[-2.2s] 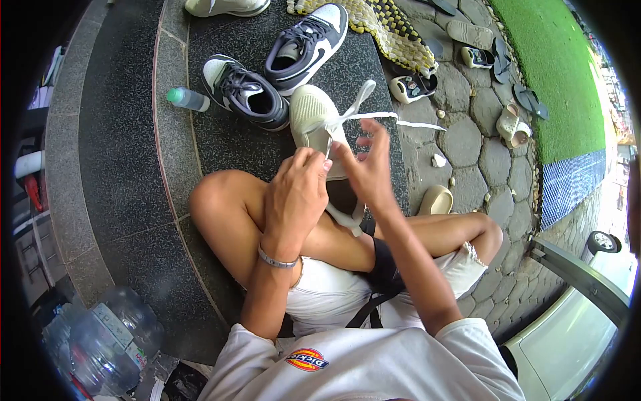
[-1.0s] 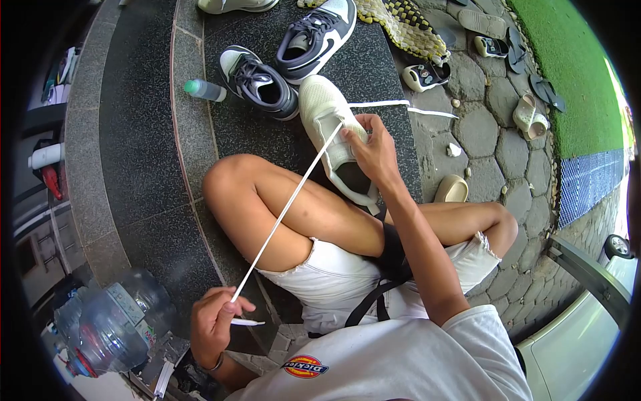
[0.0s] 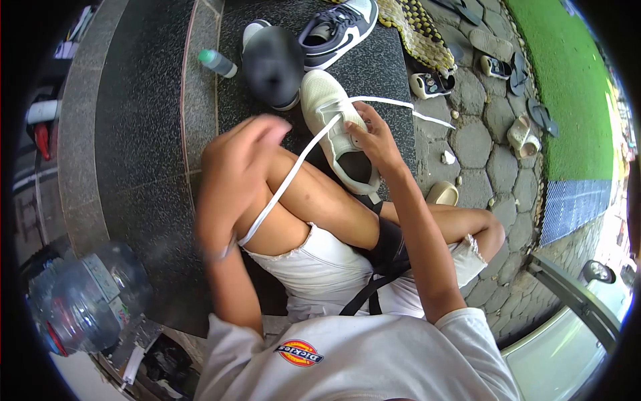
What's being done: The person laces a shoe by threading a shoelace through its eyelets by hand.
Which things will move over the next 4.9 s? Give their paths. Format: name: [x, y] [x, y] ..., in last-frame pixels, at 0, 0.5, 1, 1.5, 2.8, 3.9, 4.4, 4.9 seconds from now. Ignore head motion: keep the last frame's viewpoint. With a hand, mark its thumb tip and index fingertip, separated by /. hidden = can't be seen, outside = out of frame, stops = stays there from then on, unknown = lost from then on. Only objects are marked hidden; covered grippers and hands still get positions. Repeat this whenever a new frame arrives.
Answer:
white flat shoelace: [322, 133] [322, 101] [318, 118] [317, 103] [312, 115] [315, 143] [307, 165] [296, 137]
left hand: [275, 135]/[275, 130] [336, 94]/[335, 83] [187, 87]/[200, 95] [136, 246]/[159, 257] [234, 260]/[230, 252] [305, 331]/[305, 284] [242, 274]/[244, 271] [247, 318]/[238, 303]
right hand: [346, 124]/[351, 105] [333, 20]/[331, 15] [313, 167]/[302, 157] [444, 12]/[426, 32] [318, 146]/[309, 153] [264, 317]/[258, 308] [355, 265]/[362, 270] [343, 158]/[348, 165]

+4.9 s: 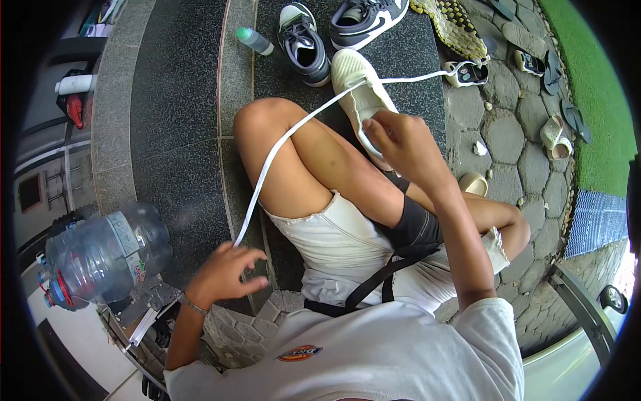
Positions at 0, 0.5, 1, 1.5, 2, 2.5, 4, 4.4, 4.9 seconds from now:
white flat shoelace: [325, 105] [315, 106] [298, 105] [277, 108] [241, 103] [303, 110] [266, 101] [269, 109] [321, 99]
left hand: [259, 279]/[253, 264] [269, 200]/[254, 185] [271, 240]/[281, 237] [302, 252]/[305, 245] [294, 244]/[301, 229] [192, 180]/[224, 178] [189, 132]/[202, 148] [190, 143]/[202, 156] [216, 160]/[213, 154]
right hand: [369, 124]/[375, 134] [342, 71]/[319, 77] [297, 39]/[282, 57] [251, 64]/[274, 91] [226, 89]/[228, 97] [213, 193]/[209, 188] [333, 171]/[329, 160] [323, 176]/[321, 163] [472, 189]/[480, 192]

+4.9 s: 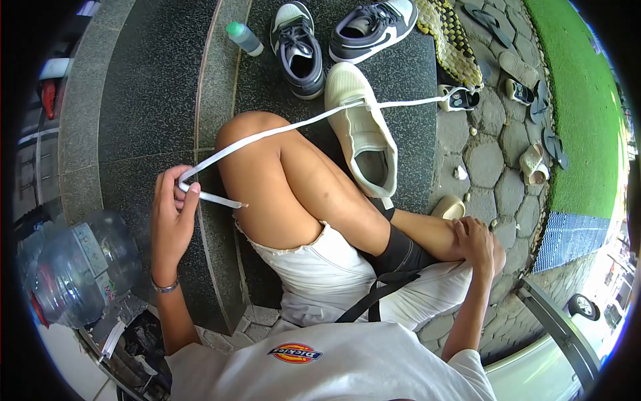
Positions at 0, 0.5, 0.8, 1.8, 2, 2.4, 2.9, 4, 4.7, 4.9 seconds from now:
white flat shoelace: [316, 118] [360, 101] stops
cream knit sneaker, laced: outside outside outside outside outside outside outside [391, 57] [484, 158] [516, 177]
white flat shoelace: hidden hidden hidden hidden hidden hidden hidden [445, 99] [473, 173] [512, 184]
left hand: [195, 183]/[192, 174] [293, 213]/[296, 198] [286, 210]/[295, 205] [287, 210]/[296, 207] [287, 209]/[296, 207] [287, 210]/[295, 206] [283, 210]/[292, 209] [295, 79]/[255, 5] [380, 86]/[376, 42] [416, 182]/[421, 164]
right hand: [456, 220]/[462, 221] [376, 178]/[381, 174] [355, 162]/[363, 143] [360, 157]/[358, 139] [363, 156]/[358, 142] [372, 146]/[368, 142] outside/[348, 1] [485, 127]/[491, 125] [494, 245]/[500, 236] [483, 246]/[493, 243]

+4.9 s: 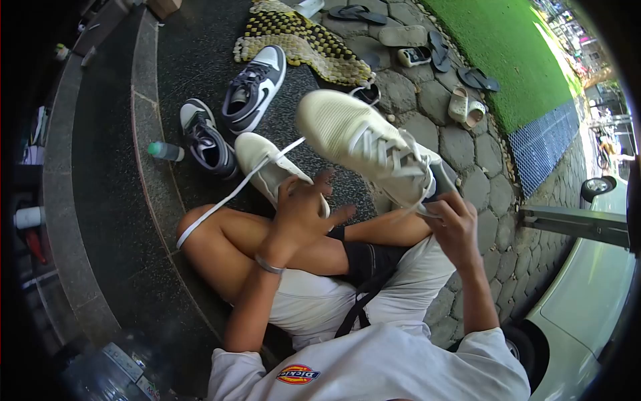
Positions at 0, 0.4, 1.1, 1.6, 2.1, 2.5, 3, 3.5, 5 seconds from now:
cream knit sneaker, laced: [376, 150] [364, 155] [349, 154] [338, 150] [334, 154] [336, 157] [337, 156] [332, 157] [359, 157]
white flat shoelace: [389, 155] [356, 148] [319, 141] [338, 151] [368, 169] [334, 156] [336, 159] [336, 167] [359, 158]
left hand: [329, 201]/[328, 183] [318, 213]/[322, 207] [251, 105]/[254, 101] [348, 182]/[341, 171] [343, 178]/[339, 168] [346, 188]/[345, 186] [362, 197]/[349, 200] [359, 196]/[347, 218] [362, 180]/[348, 166]
right hand: [423, 216]/[427, 209] [355, 209]/[365, 204] [343, 218]/[348, 212] [358, 185]/[361, 170] [475, 143]/[476, 142] [365, 192]/[363, 163] [365, 199]/[366, 166] [364, 204]/[375, 170] [379, 192]/[384, 174]

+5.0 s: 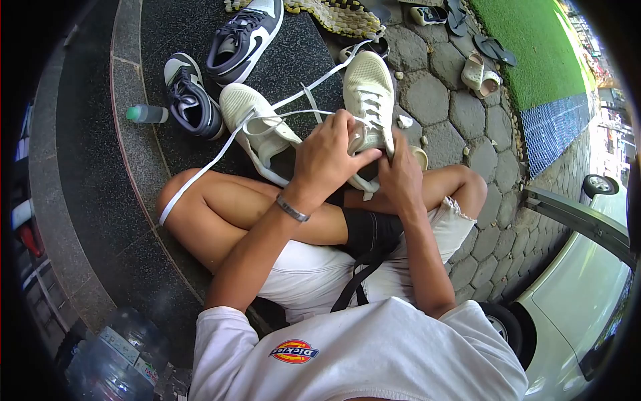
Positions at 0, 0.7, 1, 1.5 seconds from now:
cream knit sneaker, laced: [369, 115] [373, 132] [376, 137] [391, 153]
white flat shoelace: [367, 115] [367, 122] [371, 127] [393, 152]
left hand: [369, 142]/[353, 125] [349, 126]/[343, 121] [352, 126]/[344, 120] [355, 133]/[348, 123]
right hand: [386, 156]/[392, 136] [412, 129]/[398, 142] [436, 144]/[404, 151] [440, 210]/[413, 194]

